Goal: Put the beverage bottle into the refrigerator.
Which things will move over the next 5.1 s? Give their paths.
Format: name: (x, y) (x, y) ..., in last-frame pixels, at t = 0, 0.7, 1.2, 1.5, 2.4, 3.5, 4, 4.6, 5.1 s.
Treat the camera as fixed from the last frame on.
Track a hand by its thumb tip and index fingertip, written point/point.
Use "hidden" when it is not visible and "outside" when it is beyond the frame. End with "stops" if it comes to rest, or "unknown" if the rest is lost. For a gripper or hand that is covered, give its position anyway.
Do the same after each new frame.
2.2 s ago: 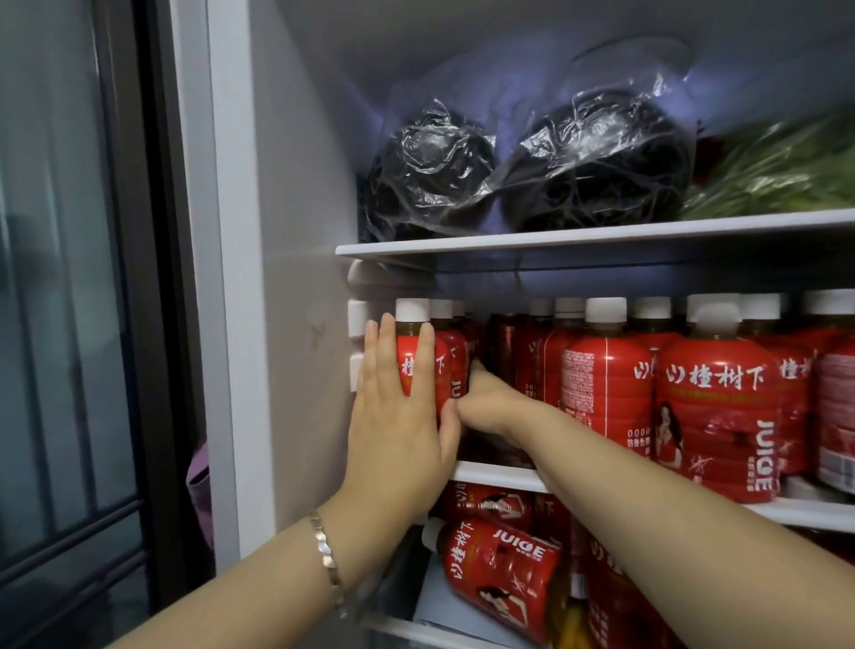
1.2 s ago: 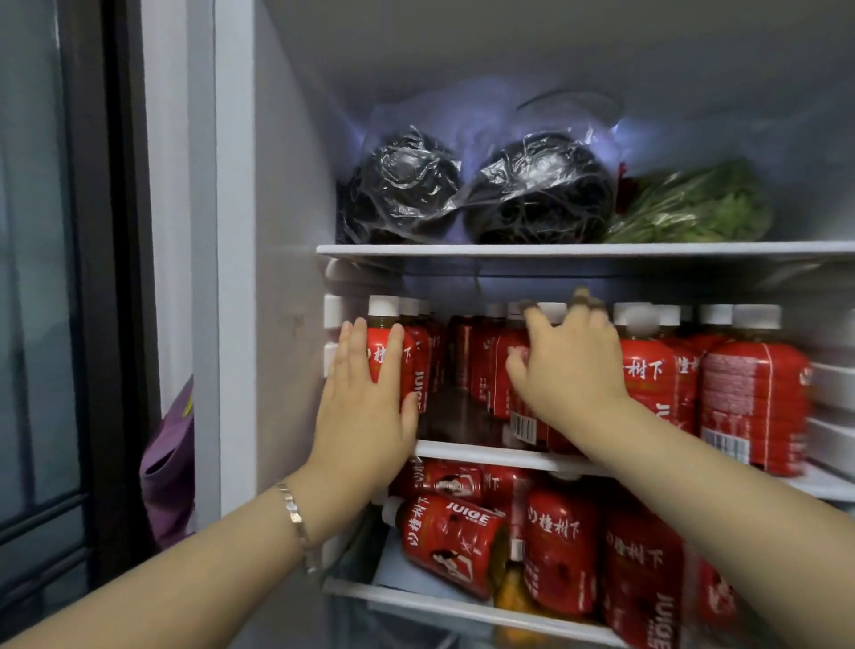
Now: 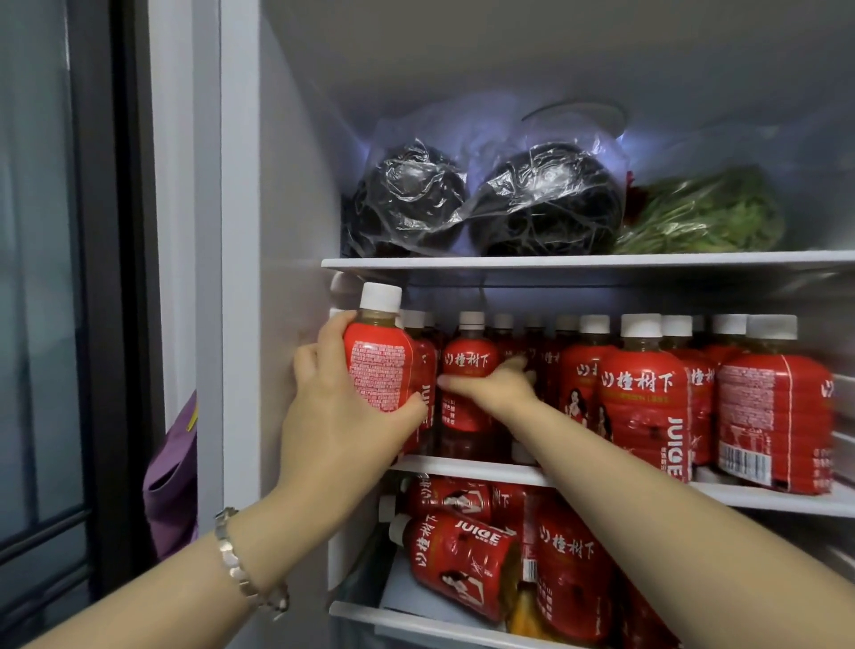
red juice bottle with white cap: (378, 368) (375, 368) (421, 360) (472, 374) (469, 392) (460, 384) stops
red juice bottle with white cap: (469, 379) (466, 379) (469, 378) (476, 379) (501, 383) hidden hidden hidden hidden
red juice bottle with white cap: (643, 401) (643, 401) (643, 401) (666, 394) (621, 402) (429, 357) (434, 355) (432, 353) (445, 361)
red juice bottle with white cap: (585, 381) (585, 381) (585, 381) hidden hidden (530, 384) (534, 382) (530, 383) (542, 390)
left hand: (426, 395)/(359, 304) (426, 396)/(359, 306) (473, 392)/(404, 291) (519, 395)/(454, 317) (543, 457)/(505, 332) (474, 401)/(411, 299) (479, 405)/(413, 300) (476, 399)/(413, 300) (497, 408)/(423, 300)
right hand: (434, 378)/(512, 355) (436, 416)/(468, 376) (473, 385)/(513, 351) (571, 381)/(547, 371) (574, 379)/(645, 312) (512, 331)/(564, 361) (501, 345)/(527, 362) (497, 423)/(523, 379) (536, 326)/(558, 311)

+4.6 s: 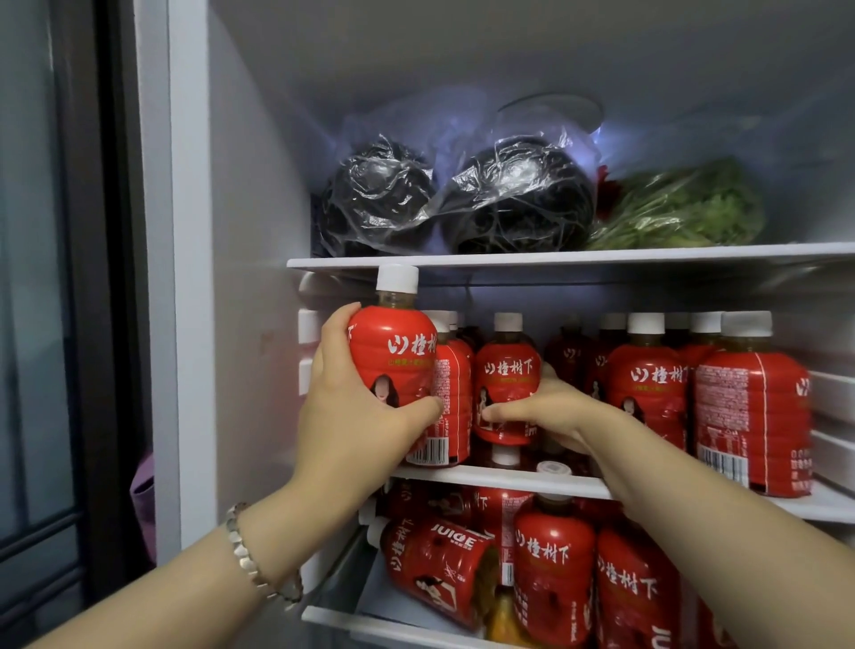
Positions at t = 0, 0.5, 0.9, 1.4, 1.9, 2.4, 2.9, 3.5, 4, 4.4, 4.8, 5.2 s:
red juice bottle with white cap: (393, 355) (401, 363) (528, 386) (507, 401) (511, 394) stops
red juice bottle with white cap: (647, 388) (647, 388) (647, 388) (647, 388) (645, 386) (589, 381) (586, 388) (579, 385) (583, 389) (583, 389) hidden hidden
red juice bottle with white cap: (751, 408) (751, 408) (751, 408) (751, 408) (751, 408) (751, 408) (751, 408) (751, 408) (751, 408) (720, 400) (590, 403) (597, 403)
red juice bottle with white cap: hidden hidden hidden hidden hidden hidden hidden hidden hidden hidden (726, 394) (710, 382)
left hand: (443, 401)/(376, 301) (462, 410)/(384, 300) (549, 413)/(490, 311) (456, 403)/(438, 333) (521, 395)/(499, 326) (535, 409)/(521, 355) (537, 405)/(523, 347) (538, 402)/(528, 342) (533, 403)/(516, 353) (538, 400)/(523, 350) (545, 393)/(526, 338) (624, 437)/(599, 350)
right hand: (476, 425)/(506, 379) (507, 326)/(534, 311) (495, 341)/(516, 321) (470, 395)/(517, 347) (583, 359)/(621, 315) (540, 386)/(631, 365) (549, 374)/(578, 356) (550, 436)/(564, 370) (636, 362)/(651, 298) (670, 404)/(759, 325) (577, 395)/(620, 326) (670, 372)/(749, 337)

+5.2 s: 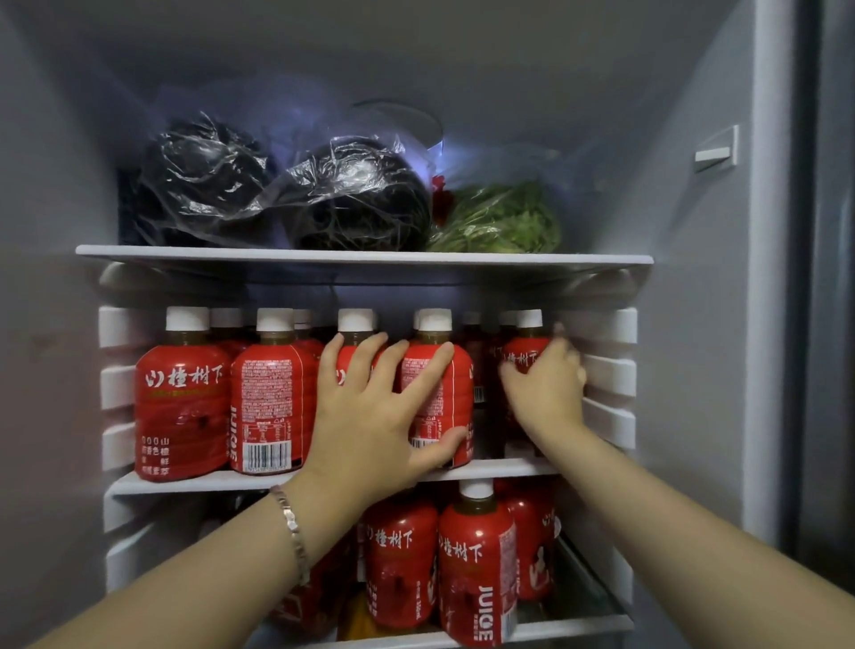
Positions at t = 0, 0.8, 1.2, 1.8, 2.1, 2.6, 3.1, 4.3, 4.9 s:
red juice bottle with white cap: (529, 368) (496, 379) (493, 377) (491, 375) (490, 376) (459, 376) stops
red juice bottle with white cap: (477, 565) (477, 565) (477, 565) (477, 565) (477, 565) (474, 552) (543, 539) (510, 386) (510, 386)
red juice bottle with white cap: (401, 555) (401, 555) (401, 555) (401, 555) (401, 555) (401, 555) (401, 555) (401, 555) (427, 541)
red juice bottle with white cap: (314, 595) (314, 595) (314, 595) (314, 595) (314, 595) (314, 595) (314, 595) (314, 595) (277, 579)
left hand: (458, 421)/(439, 344) (454, 425)/(434, 341) (452, 424)/(433, 340) (464, 452)/(432, 342) (458, 454)/(422, 349) (372, 516)/(382, 424) (434, 465)/(445, 396) (284, 532)/(294, 461) (312, 618)/(298, 532)
right hand: (502, 361)/(558, 330) (456, 353)/(518, 325) (467, 359)/(491, 339) (469, 426)/(488, 371) (450, 446)/(482, 404) (430, 545)/(505, 493) (480, 554)/(565, 477) (441, 545)/(432, 502) (395, 600)/(388, 564)

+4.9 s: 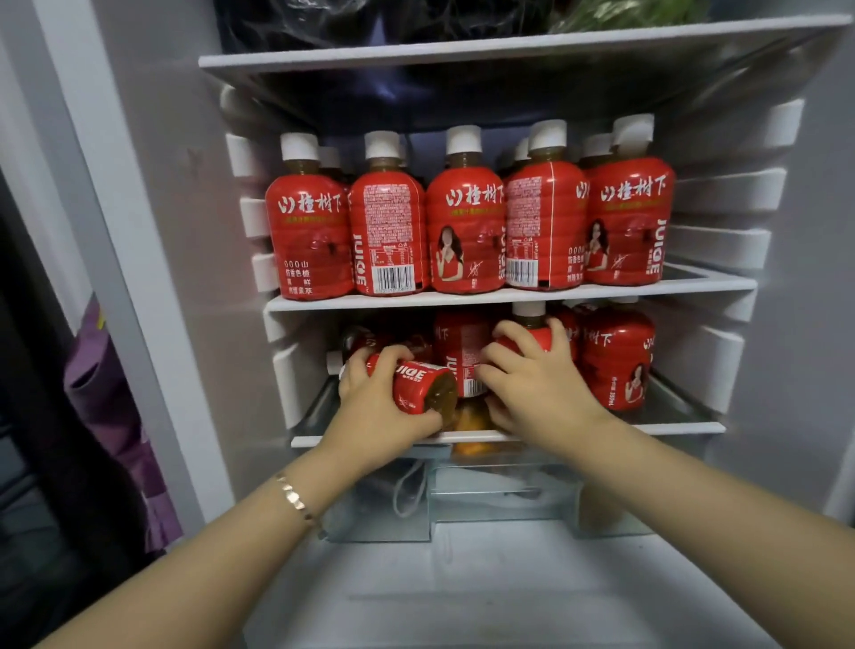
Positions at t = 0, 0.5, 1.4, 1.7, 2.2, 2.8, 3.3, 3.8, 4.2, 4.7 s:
red juice bottle with white cap: (530, 361) (624, 374) stops
red juice bottle with white cap: (405, 385) (375, 412) (350, 420) (338, 436) (346, 436) (327, 419) (389, 409) (436, 400) (448, 388) (448, 392)
red juice bottle with white cap: (394, 343) (388, 348) (380, 364) (412, 359) (451, 373) (444, 362) (518, 359) stops
left hand: (437, 414)/(415, 353) (371, 429)/(386, 360) (365, 402)/(333, 379) (353, 410)/(316, 398) (371, 424)/(314, 389) (357, 418)/(297, 366) (422, 420)/(362, 350) (473, 421)/(407, 349) (446, 400)/(447, 353) (384, 357)/(361, 319)
right hand: (501, 407)/(494, 380) (434, 390)/(408, 345) (374, 397)/(381, 337) (391, 394)/(439, 332) (424, 396)/(487, 353) (421, 400)/(428, 383) (483, 394)/(486, 393) (513, 381)/(504, 365) (410, 373)/(434, 336) (404, 380)/(427, 344)

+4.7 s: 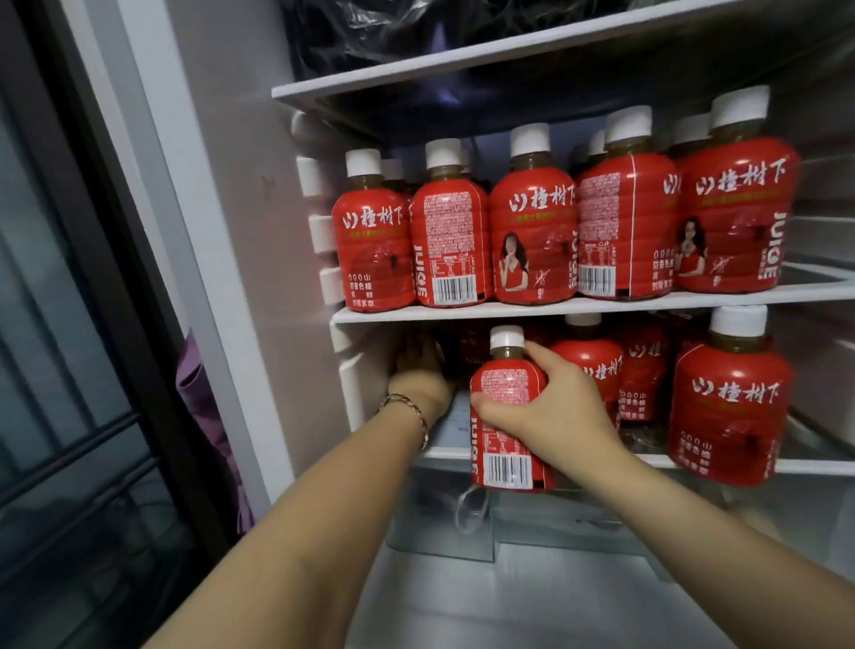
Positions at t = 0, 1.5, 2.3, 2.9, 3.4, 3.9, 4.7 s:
red juice bottle with white cap: (510, 411) (520, 411) (459, 392) (448, 374) hidden hidden (465, 347)
red cola can: (421, 351) (403, 378) (385, 394) (406, 377) (410, 358) (416, 349) (411, 349)
left hand: (447, 366)/(425, 328) (441, 391)/(389, 359) (415, 411)/(371, 374) (438, 412)/(374, 361) (406, 425)/(398, 406) (406, 422)/(401, 420) (433, 414)/(430, 388)
right hand: (464, 395)/(489, 358) (473, 412)/(521, 322) (425, 389)/(456, 327) (431, 344)/(436, 343) (394, 361)/(421, 340) (419, 378)/(434, 345) (490, 375)/(467, 375)

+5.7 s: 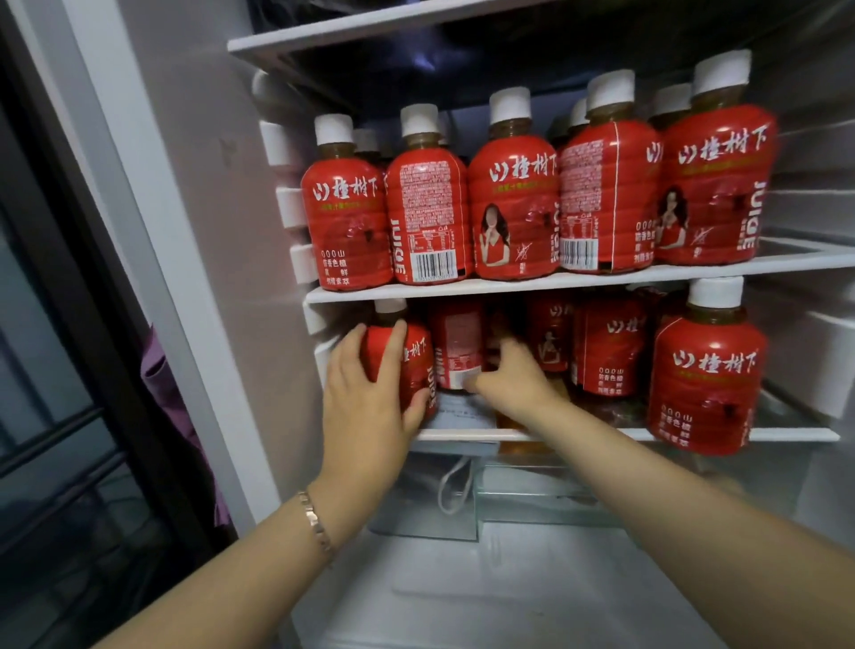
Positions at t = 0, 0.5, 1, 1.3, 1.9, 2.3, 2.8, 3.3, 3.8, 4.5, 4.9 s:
red juice bottle with white cap: (398, 361) (377, 359) stops
red juice bottle with white cap: (461, 345) (408, 338) stops
red juice bottle with white cap: hidden (473, 326) (465, 325) (462, 330) (448, 371) (491, 388) (487, 347) (470, 350) (454, 324) stops
red juice bottle with white cap: (609, 343) (609, 343) (609, 343) (609, 343) (609, 343) (609, 343) (609, 343) (609, 343) (609, 343) (590, 336) (541, 343)
left hand: (417, 395)/(391, 325) (399, 394)/(390, 321) (411, 381)/(395, 326) (411, 382)/(395, 325) (411, 384)/(395, 326) (413, 384)/(395, 327) (411, 387)/(396, 327) (409, 385)/(397, 326) (411, 385)/(395, 327) (409, 400)/(394, 339) (490, 398)/(468, 333)
right hand: (452, 380)/(469, 340) (410, 373)/(404, 352) (457, 349)/(455, 304) (447, 363)/(455, 306) (430, 390)/(436, 334) (446, 364)/(479, 375) (452, 385)/(517, 320) (451, 388)/(503, 345) (466, 385)/(460, 372) (548, 332)/(632, 309) (501, 340)/(549, 324)

